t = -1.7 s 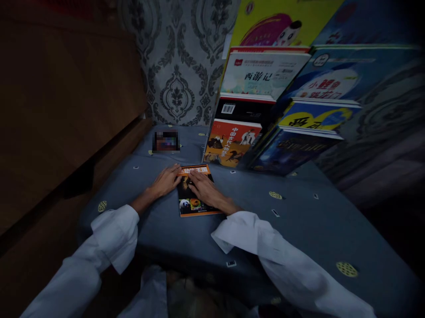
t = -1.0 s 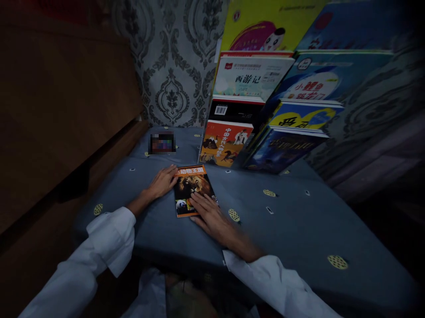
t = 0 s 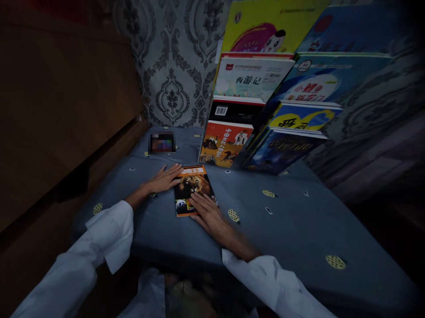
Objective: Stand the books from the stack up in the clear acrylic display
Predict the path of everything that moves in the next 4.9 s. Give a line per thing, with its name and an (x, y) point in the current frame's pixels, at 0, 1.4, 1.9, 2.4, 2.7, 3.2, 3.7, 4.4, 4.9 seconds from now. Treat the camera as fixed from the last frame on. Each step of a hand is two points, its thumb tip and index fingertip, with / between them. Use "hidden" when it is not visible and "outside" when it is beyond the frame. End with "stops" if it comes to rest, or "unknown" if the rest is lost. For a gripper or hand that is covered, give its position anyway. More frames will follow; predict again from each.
left hand: (180, 181)/(185, 169) (185, 230)/(198, 212) (181, 233)/(191, 216) (190, 223)/(196, 209) (195, 188)/(199, 179) (191, 179)/(194, 171) (191, 178)/(192, 169) (191, 179)/(193, 169) (192, 178)/(189, 167)
right hand: (191, 214)/(185, 200) (192, 214)/(188, 196) (190, 231)/(185, 211) (207, 229)/(199, 211) (208, 231)/(200, 212) (197, 195)/(189, 184) (195, 178)/(192, 169) stops

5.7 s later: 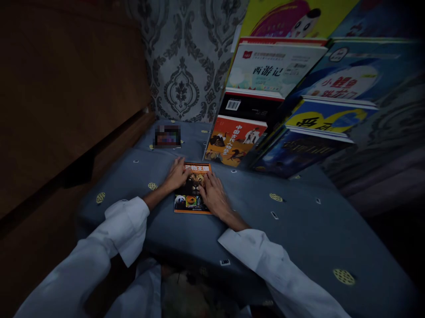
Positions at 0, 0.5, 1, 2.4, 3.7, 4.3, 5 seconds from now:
orange and black book with lion cover: (195, 187) (194, 187) (197, 185) (252, 131) (236, 143) stops
left hand: (189, 167)/(186, 158) (185, 158)/(185, 161) (190, 149)/(192, 156) (215, 138)/(226, 118) (221, 133)/(217, 135) (212, 137)/(212, 135) (171, 144)/(159, 135)
right hand: (200, 186)/(202, 174) (199, 186)/(203, 170) (207, 177)/(209, 164) (265, 147)/(262, 140) (249, 152)/(248, 142) (247, 154)/(246, 147) (229, 174)/(234, 162)

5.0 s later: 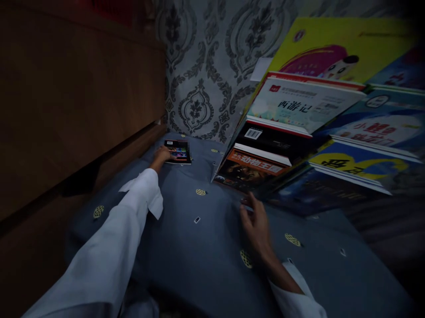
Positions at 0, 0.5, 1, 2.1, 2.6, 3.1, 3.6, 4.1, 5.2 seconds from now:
red and black book with Great Wall cover: (177, 153) (182, 179) (179, 202) (195, 220) (197, 220) (198, 220) stops
left hand: (180, 160)/(168, 148) (172, 178)/(170, 173) (165, 204)/(165, 199) (181, 196)/(186, 191) (179, 195)/(184, 195) (180, 195)/(183, 194) (182, 196)/(186, 192) (199, 201)/(208, 195) (205, 238)/(223, 243)
right hand: (241, 205)/(246, 191) (210, 208)/(208, 196) (193, 218)/(190, 206) (205, 222)/(199, 209) (184, 203)/(177, 186) (194, 203)/(195, 189) (212, 198)/(209, 185) (220, 192)/(213, 182) (211, 198)/(206, 190)

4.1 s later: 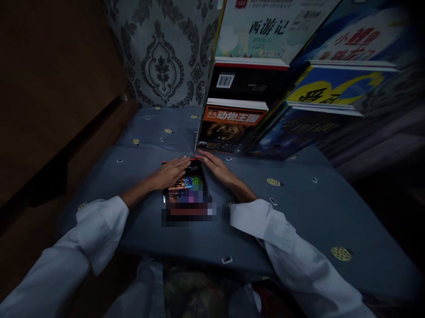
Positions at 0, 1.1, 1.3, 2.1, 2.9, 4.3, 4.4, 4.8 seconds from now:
left hand: (184, 173)/(192, 164) (195, 204)/(213, 203) (196, 221)/(218, 222) (155, 172)/(168, 166) (162, 174)/(167, 166) (166, 176)/(168, 166) (167, 175)/(169, 166) (174, 171)/(177, 163)
right hand: (202, 157)/(195, 150) (195, 167)/(189, 160) (194, 169)/(190, 161) (169, 181)/(161, 173) (180, 243)/(166, 226) (200, 216)/(192, 200) (194, 208)/(189, 191) (188, 195)/(186, 179)

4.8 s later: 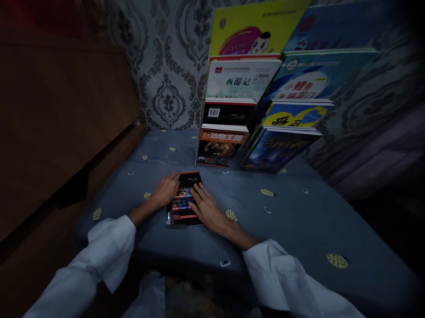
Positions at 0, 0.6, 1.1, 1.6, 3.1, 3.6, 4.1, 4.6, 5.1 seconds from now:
red and black book with Great Wall cover: (186, 199) (185, 199) (185, 197) (186, 197) (187, 197) (186, 197) (186, 197) (187, 198) (189, 215)
left hand: (178, 182)/(180, 175) (194, 179)/(200, 174) (192, 177)/(199, 173) (192, 181)/(202, 177) (199, 222)/(215, 221) (166, 180)/(170, 176) (158, 200)/(160, 193) (188, 223)/(193, 204) (179, 257)/(188, 213)
right hand: (189, 202)/(188, 189) (188, 204)/(188, 189) (189, 200)/(188, 188) (192, 213)/(191, 192) (207, 216)/(207, 209) (206, 221)/(200, 212) (216, 202)/(206, 194) (193, 229)/(192, 206) (196, 269)/(188, 242)

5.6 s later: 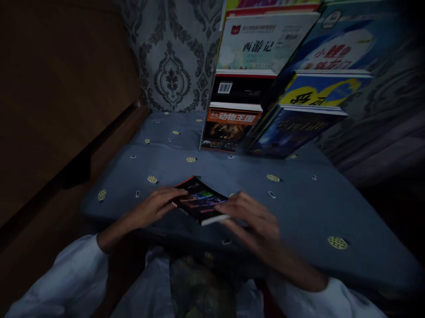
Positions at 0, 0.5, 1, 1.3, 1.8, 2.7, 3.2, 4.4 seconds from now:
red and black book with Great Wall cover: (201, 201) (195, 182) (191, 187) (191, 188) (191, 187) (188, 182) stops
left hand: (179, 204)/(189, 196) (180, 183)/(180, 172) (177, 175)/(178, 165) (184, 173)/(186, 164) (202, 170)/(207, 165) (195, 165)/(201, 160) (201, 178)/(208, 172) (167, 172)/(170, 158)
right hand: (222, 217)/(210, 208) (215, 173)/(217, 157) (208, 184)/(201, 173) (208, 184)/(201, 174) (208, 184)/(201, 174) (204, 180)/(196, 170) (207, 191)/(199, 179) (181, 170)/(178, 160)

